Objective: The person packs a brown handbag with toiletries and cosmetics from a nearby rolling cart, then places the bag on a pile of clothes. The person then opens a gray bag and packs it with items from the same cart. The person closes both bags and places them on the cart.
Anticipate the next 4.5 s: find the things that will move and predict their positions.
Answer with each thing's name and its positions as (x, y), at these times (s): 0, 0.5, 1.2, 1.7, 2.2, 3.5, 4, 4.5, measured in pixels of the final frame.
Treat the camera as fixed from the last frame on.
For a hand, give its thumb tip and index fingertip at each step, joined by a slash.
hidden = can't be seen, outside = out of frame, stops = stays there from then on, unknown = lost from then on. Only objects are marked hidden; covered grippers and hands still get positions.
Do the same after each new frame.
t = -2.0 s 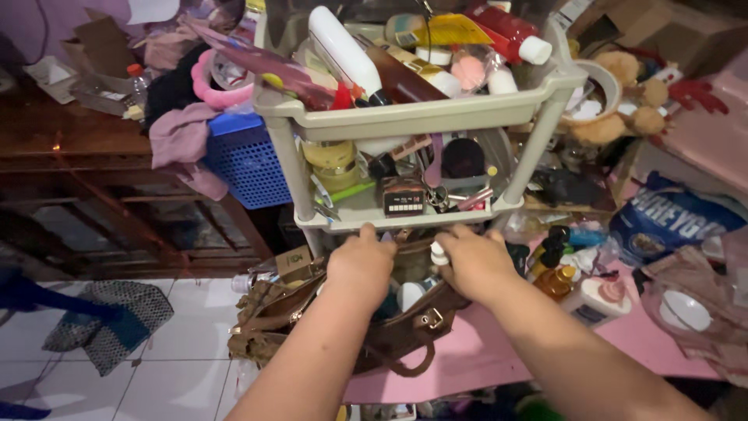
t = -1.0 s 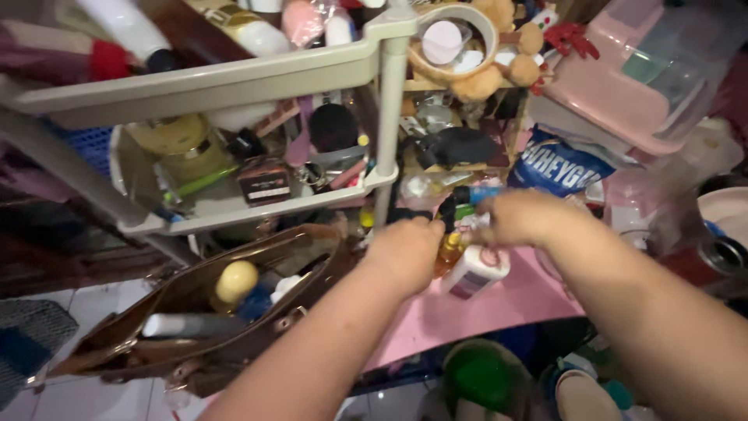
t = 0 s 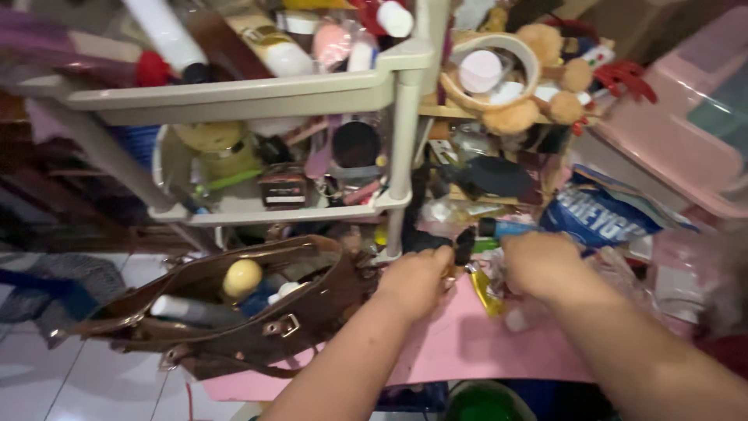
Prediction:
brown leather handbag: (228, 310) (228, 310) (228, 310) (228, 310) (228, 310) (286, 296) (304, 318) (301, 330)
amber bottle with gold cap: (448, 278) (247, 244) (288, 265) (281, 272) stops
tall white bottle with pink cap: (526, 310) (555, 298) stops
black spray bottle with yellow label: (462, 246) (462, 246) (462, 246) (454, 245) (446, 245) (204, 286) (205, 298) (205, 298)
small dark bottle: (464, 246) (436, 268) (286, 243) (303, 250) (318, 256) stops
black-capped cosmetic jar: (273, 150) (273, 150) (273, 150) (273, 150) (273, 150) (273, 150) (250, 151) (224, 152)
left hand: (443, 280)/(446, 259) (243, 236)/(230, 205) (252, 276)/(256, 254) (327, 261)/(331, 238) (425, 255)/(429, 235) (189, 264)/(190, 245) (203, 281)/(223, 270) (245, 301)/(237, 267)
right hand: (504, 280)/(509, 257) (437, 272)/(442, 256) (294, 261)/(288, 240) (376, 248)/(369, 228) (465, 240)/(466, 223) (269, 168)/(282, 149) (251, 164)/(252, 125) (204, 170)/(216, 118)

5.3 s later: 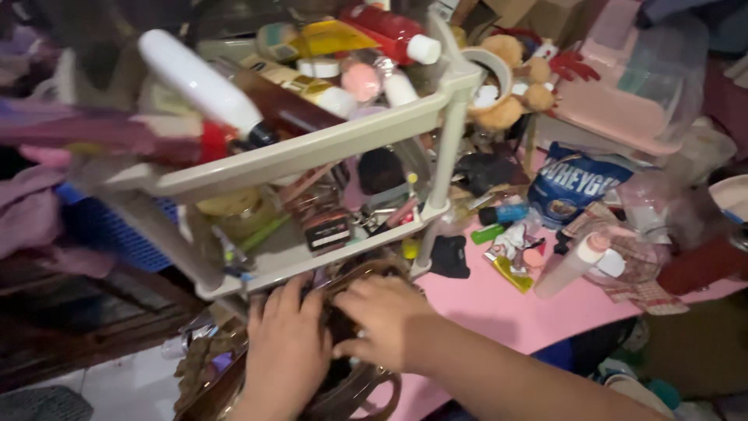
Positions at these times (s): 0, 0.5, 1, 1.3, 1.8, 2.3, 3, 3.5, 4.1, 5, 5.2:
brown leather handbag: (339, 363) (299, 350) (299, 350) (299, 350) (299, 350) (299, 350) (299, 350) (360, 340) (359, 336) (356, 335) (353, 332)
small yellow tube: hidden (515, 254) (491, 246) (473, 240) (434, 228) (330, 275) (292, 373) (301, 350) stops
metallic pink makeup tube: hidden hidden hidden hidden (477, 256) (497, 236) (337, 345) (344, 368) stops
white and gold wrapper: (512, 255) (512, 255) (512, 255) (496, 226) (498, 252) stops
left hand: (322, 330)/(322, 292) (507, 271)/(505, 267) (490, 268)/(488, 262) (487, 258)/(484, 254) (432, 247)/(417, 246) (344, 288)/(330, 274) (262, 370)/(262, 367) outside/(217, 417) (209, 419)/(208, 419) (227, 399)/(220, 394) (221, 399)/(216, 397)
right hand: (343, 350)/(344, 303) (507, 275)/(510, 274) (497, 252)/(498, 248) (519, 242)/(519, 240) (494, 278)/(486, 258) (486, 252)/(490, 244) (335, 335)/(343, 310) outside/(278, 411) outside/(261, 414) (246, 409)/(258, 398) (245, 410)/(265, 395)

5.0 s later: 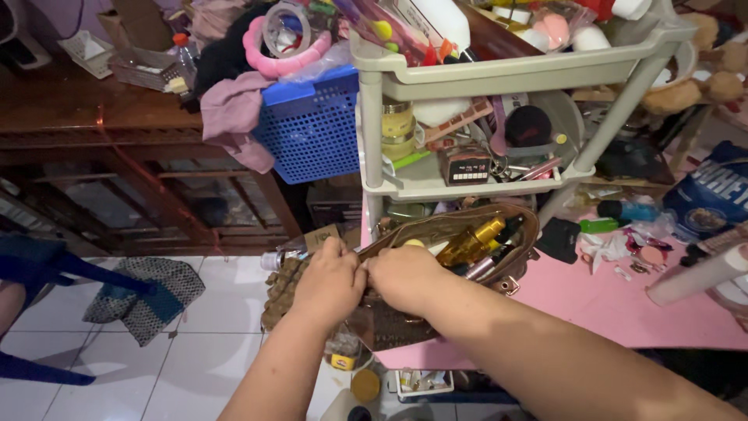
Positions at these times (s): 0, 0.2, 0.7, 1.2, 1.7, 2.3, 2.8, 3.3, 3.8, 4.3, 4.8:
brown leather handbag: (427, 287) (425, 283) (428, 282) (423, 287) (442, 278) (458, 278) (542, 287) (662, 275) (675, 254) (702, 273) hidden
left hand: (364, 268)/(355, 265) (361, 265)/(352, 265) (359, 263)/(349, 267) (355, 270)/(344, 274) (358, 270)/(339, 254) (448, 291)/(435, 259) (514, 307)/(507, 286) (638, 273)/(626, 271) (672, 264)/(655, 222) (486, 310)/(436, 277) outside
right hand: (376, 280)/(382, 279) (375, 281)/(388, 279) (376, 291)/(385, 274) (385, 271)/(398, 272) (514, 231)/(530, 232) (505, 306)/(492, 251) (589, 276)/(575, 258) (706, 233)/(677, 222) (703, 219)/(665, 200) (542, 319)/(507, 272) outside

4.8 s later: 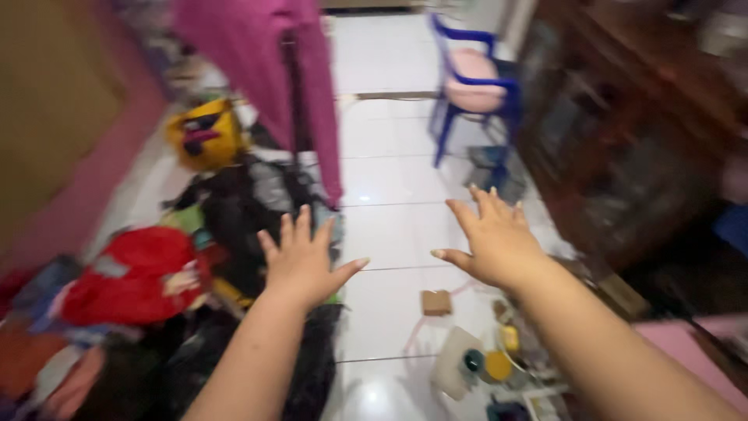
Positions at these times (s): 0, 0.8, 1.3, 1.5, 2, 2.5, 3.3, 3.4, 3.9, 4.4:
red backpack with teddy charm: (134, 275) (134, 275) (134, 275) (134, 275) (134, 275) (203, 276) (201, 290) (196, 297) (158, 292) (153, 304)
black bag with gray lining: (257, 216) (257, 216) (257, 216) (257, 216) (257, 216) (257, 216) (257, 216) (312, 189) (227, 175) (230, 202)
left hand: (363, 265)/(325, 216) (190, 294)/(128, 282) (241, 260)/(195, 251) (251, 251)/(212, 242) (285, 304)/(264, 298) (305, 309)/(291, 293) (248, 345)/(218, 337) (236, 348)/(235, 353) (177, 306)/(178, 316) (201, 275)/(203, 297)
right hand: (440, 257)/(453, 200) (292, 249)/(278, 211) (314, 242)/(303, 216) (323, 235)/(315, 208) (331, 246)/(330, 225) (254, 289)/(261, 297) (319, 234)/(332, 206) (344, 230)/(359, 201) (216, 249)/(218, 245) (268, 263)/(258, 265)

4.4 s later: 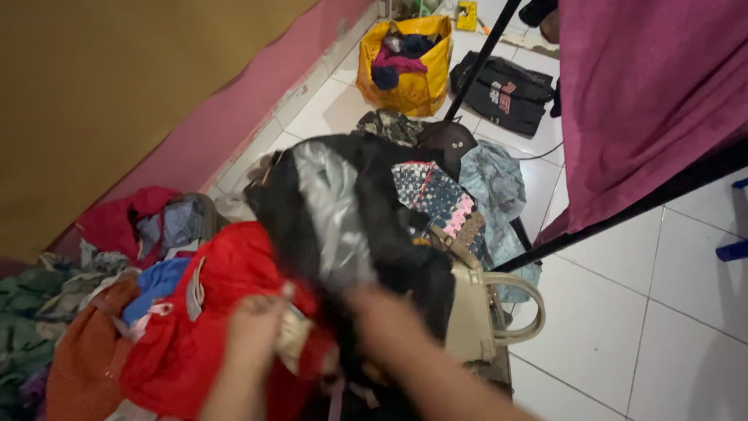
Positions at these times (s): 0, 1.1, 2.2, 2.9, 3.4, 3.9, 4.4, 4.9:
red backpack with teddy charm: (216, 327) (322, 256) stops
black bag with gray lining: (351, 234) (418, 222) stops
small beige handbag: (477, 313) (477, 313) (471, 350) (255, 267) (276, 241) stops
gray patterned bag with brown trim: (497, 372) (497, 372) (497, 372) (497, 372) (497, 372) (485, 343) (516, 347) outside
left hand: (288, 286)/(282, 310) (457, 410)/(441, 400) (467, 278)/(479, 294) (185, 154)/(203, 157) (291, 340)/(269, 334) (472, 324)/(469, 319) (452, 382)/(467, 341) (553, 412)/(554, 386)
right hand: (366, 318)/(354, 308) (484, 385)/(493, 372) (553, 314)/(548, 311) (374, 232)/(369, 235) (377, 327)/(380, 318) (477, 352)/(501, 350) (534, 338)/(545, 337) outside

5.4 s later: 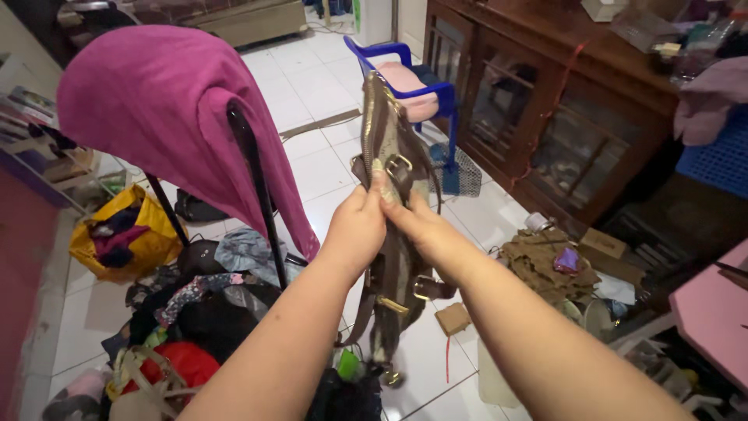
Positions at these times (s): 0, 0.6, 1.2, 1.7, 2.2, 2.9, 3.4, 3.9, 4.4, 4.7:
gray patterned bag with brown trim: (395, 228) (500, 310) outside outside outside outside outside outside outside outside
left hand: (378, 179)/(387, 195) (464, 204)/(448, 235) outside/(714, 376) (713, 327)/(713, 339) (703, 336)/(705, 319) outside/(740, 336) outside/(746, 343) outside/(745, 317) outside (728, 294)/(726, 276)
right hand: (391, 198)/(391, 188) (520, 245)/(517, 254) outside outside (733, 327)/outside outside outside outside outside outside

